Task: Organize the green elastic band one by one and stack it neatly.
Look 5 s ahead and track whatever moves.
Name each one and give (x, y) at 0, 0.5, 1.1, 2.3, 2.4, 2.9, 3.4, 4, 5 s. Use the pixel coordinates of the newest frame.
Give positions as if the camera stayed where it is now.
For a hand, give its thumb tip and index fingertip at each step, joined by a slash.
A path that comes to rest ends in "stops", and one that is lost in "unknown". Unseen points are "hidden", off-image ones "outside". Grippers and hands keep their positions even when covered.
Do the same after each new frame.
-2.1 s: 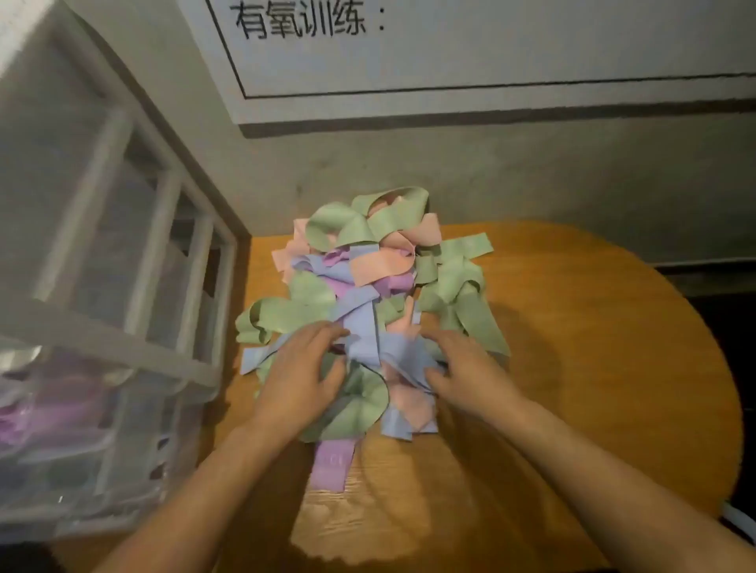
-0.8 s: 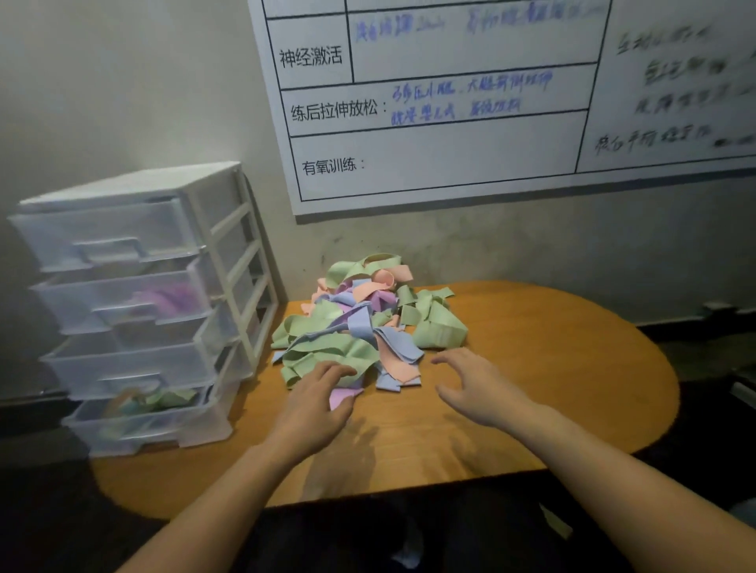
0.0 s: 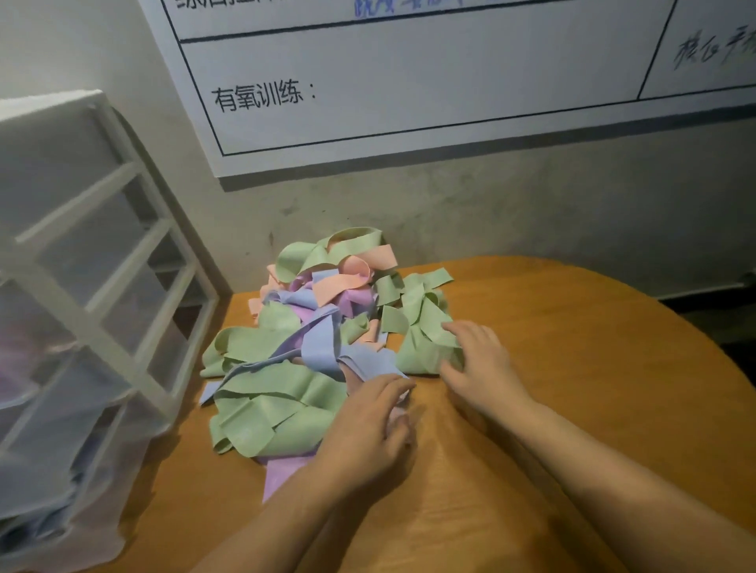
green elastic band: (425, 333) (446, 353) (475, 386) (487, 391) (485, 394) (488, 399) (478, 394) (425, 451) (420, 451)
green elastic band: hidden hidden (416, 338) (391, 360) (386, 368) (391, 378) stops
left hand: (408, 412)/(416, 382) (454, 395)/(444, 334) (439, 383)/(437, 356) (368, 344)/(377, 336) (350, 337)/(357, 332) (392, 381)/(388, 343) (436, 434)/(432, 400) (354, 424)/(366, 390) (387, 380)/(386, 369)
right hand: (440, 358)/(442, 323) (456, 388)/(477, 388) (527, 395)/(512, 376) (508, 368)/(502, 374) (505, 368)/(500, 376) (504, 377)/(495, 383) (508, 388)/(498, 400) (448, 468)/(450, 487) (417, 402)/(440, 386)

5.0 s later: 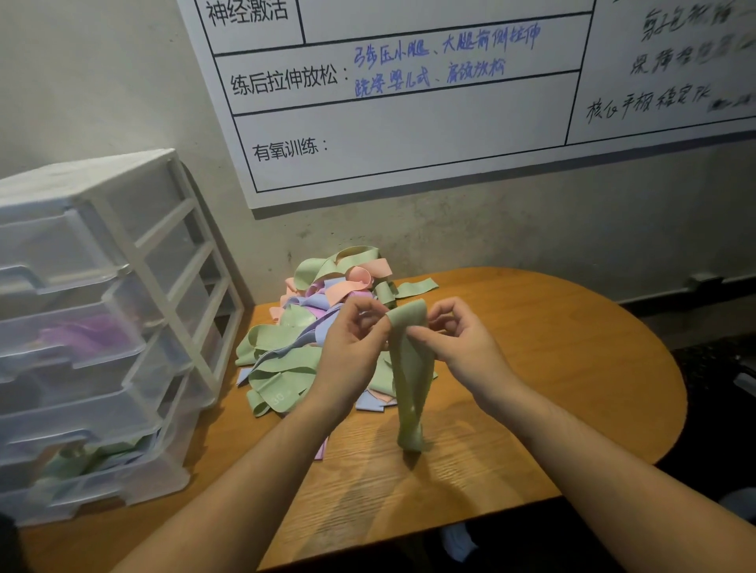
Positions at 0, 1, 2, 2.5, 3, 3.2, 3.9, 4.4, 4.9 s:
green elastic band: (411, 369) (465, 351) (508, 362) (510, 374) (510, 380) (490, 384) stops
green elastic band: (383, 373) (383, 373) (383, 373) (383, 373) (383, 373) (383, 373) (383, 373) (399, 376) (412, 367)
left hand: (388, 316)/(387, 309) (452, 320)/(452, 298) (486, 319)/(484, 325) (461, 323)/(455, 308) (475, 325)/(471, 318) (467, 329)/(465, 319) (403, 395)/(394, 369) (400, 390)/(390, 362) (399, 388)/(384, 355)
right hand: (407, 327)/(420, 317) (460, 299)/(463, 288) (510, 387)/(507, 364) (516, 392)/(511, 377) (515, 403)/(505, 390) (513, 398)/(505, 383) (428, 379)/(420, 364) (399, 368)/(398, 366) (428, 352)/(438, 350)

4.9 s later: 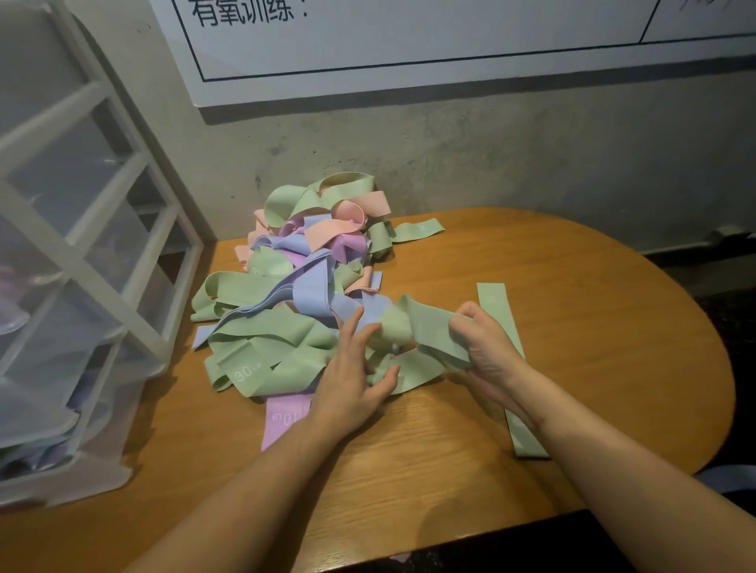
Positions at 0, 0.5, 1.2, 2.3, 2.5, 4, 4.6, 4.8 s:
green elastic band: (416, 340) (438, 356) (436, 366) (420, 354) (417, 356) (487, 326) (517, 354) (518, 360)
left hand: (399, 370)/(382, 326) (408, 342)/(411, 346) (393, 350)/(386, 361) (404, 304)/(389, 269) (396, 307)/(383, 284) (460, 241)/(463, 233) (500, 287)/(494, 270) (496, 294)/(490, 281)
right hand: (440, 327)/(456, 328) (465, 343)/(468, 319) (489, 332)/(478, 308) (407, 303)/(410, 300) (408, 316)/(416, 307) (489, 340)/(485, 341) (522, 390)/(519, 373) (526, 394)/(527, 363)

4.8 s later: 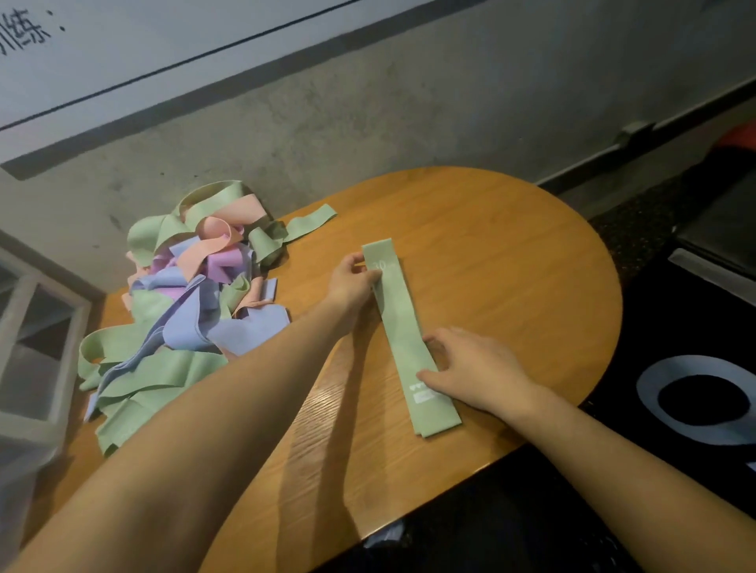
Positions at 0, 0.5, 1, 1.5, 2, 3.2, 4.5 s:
green elastic band: (404, 336) (404, 333) (405, 341) (398, 352) (397, 356) (354, 354) (354, 354)
green elastic band: (163, 376) (163, 376) (163, 376) (163, 376) (163, 376) (163, 376) (254, 428)
left hand: (379, 270)/(373, 258) (374, 272)/(364, 250) (391, 322)/(390, 318) (414, 422)/(413, 408) (423, 435)/(420, 419) (160, 452)/(144, 422) (183, 460)/(193, 446)
right hand: (417, 368)/(419, 334) (418, 375)/(412, 354) (424, 373)/(417, 363) (438, 424)/(428, 411) (441, 430)/(438, 416) (212, 400)/(198, 399) (248, 452)/(268, 438)

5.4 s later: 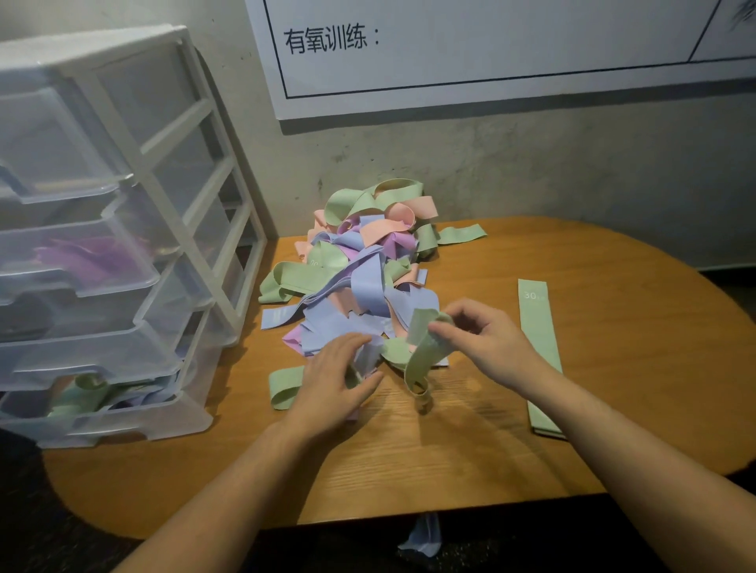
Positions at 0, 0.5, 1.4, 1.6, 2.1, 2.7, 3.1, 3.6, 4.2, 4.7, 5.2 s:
green elastic band: (423, 352) (435, 338) (420, 341) (410, 349) (418, 360) (401, 357) (415, 336) (492, 351) (537, 347) (530, 352) (524, 354)
left hand: (382, 371)/(374, 335) (438, 321)/(428, 271) (392, 282)/(416, 277) (367, 293)/(389, 288) (358, 325)/(368, 326) (356, 323)/(365, 315) (400, 299)/(405, 283) (506, 314)/(506, 307) (545, 285)/(548, 276) (536, 297)/(530, 278) (533, 305)/(525, 282)
right hand: (432, 326)/(434, 333) (443, 273)/(472, 291) (440, 390)/(438, 389) (452, 399)/(449, 385) (483, 376)/(499, 365) (480, 376)/(472, 367) (466, 372)/(469, 380) (516, 302)/(513, 293) (588, 286)/(561, 324) (550, 359)/(550, 353) (553, 373)/(556, 368)

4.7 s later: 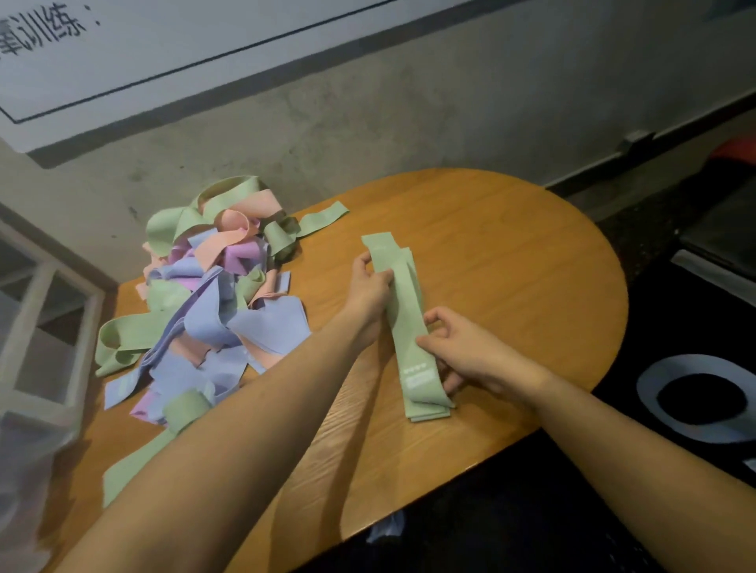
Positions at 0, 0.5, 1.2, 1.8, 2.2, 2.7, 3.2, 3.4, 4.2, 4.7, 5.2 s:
green elastic band: (154, 443) (154, 443) (154, 443) (154, 443) (154, 443) (154, 443) (154, 443) (154, 443) (171, 470) (175, 448) (237, 418)
left hand: (388, 273)/(380, 253) (395, 278)/(384, 254) (395, 308)/(397, 295) (406, 381)/(405, 366) (425, 427)/(413, 380) (386, 407)/(390, 392) (217, 424)/(202, 392) (163, 469)/(137, 424) (143, 505)/(148, 473) (130, 473)/(143, 456) (167, 463)/(176, 452)
right hand: (413, 337)/(413, 329) (421, 348)/(426, 339) (423, 345)/(425, 360) (430, 372)/(433, 348) (434, 419)/(431, 386) (420, 388)/(421, 386) (276, 403)/(269, 406) (202, 422)/(186, 414) (195, 454)/(200, 445) (215, 374)/(228, 378) (275, 354)/(279, 363)

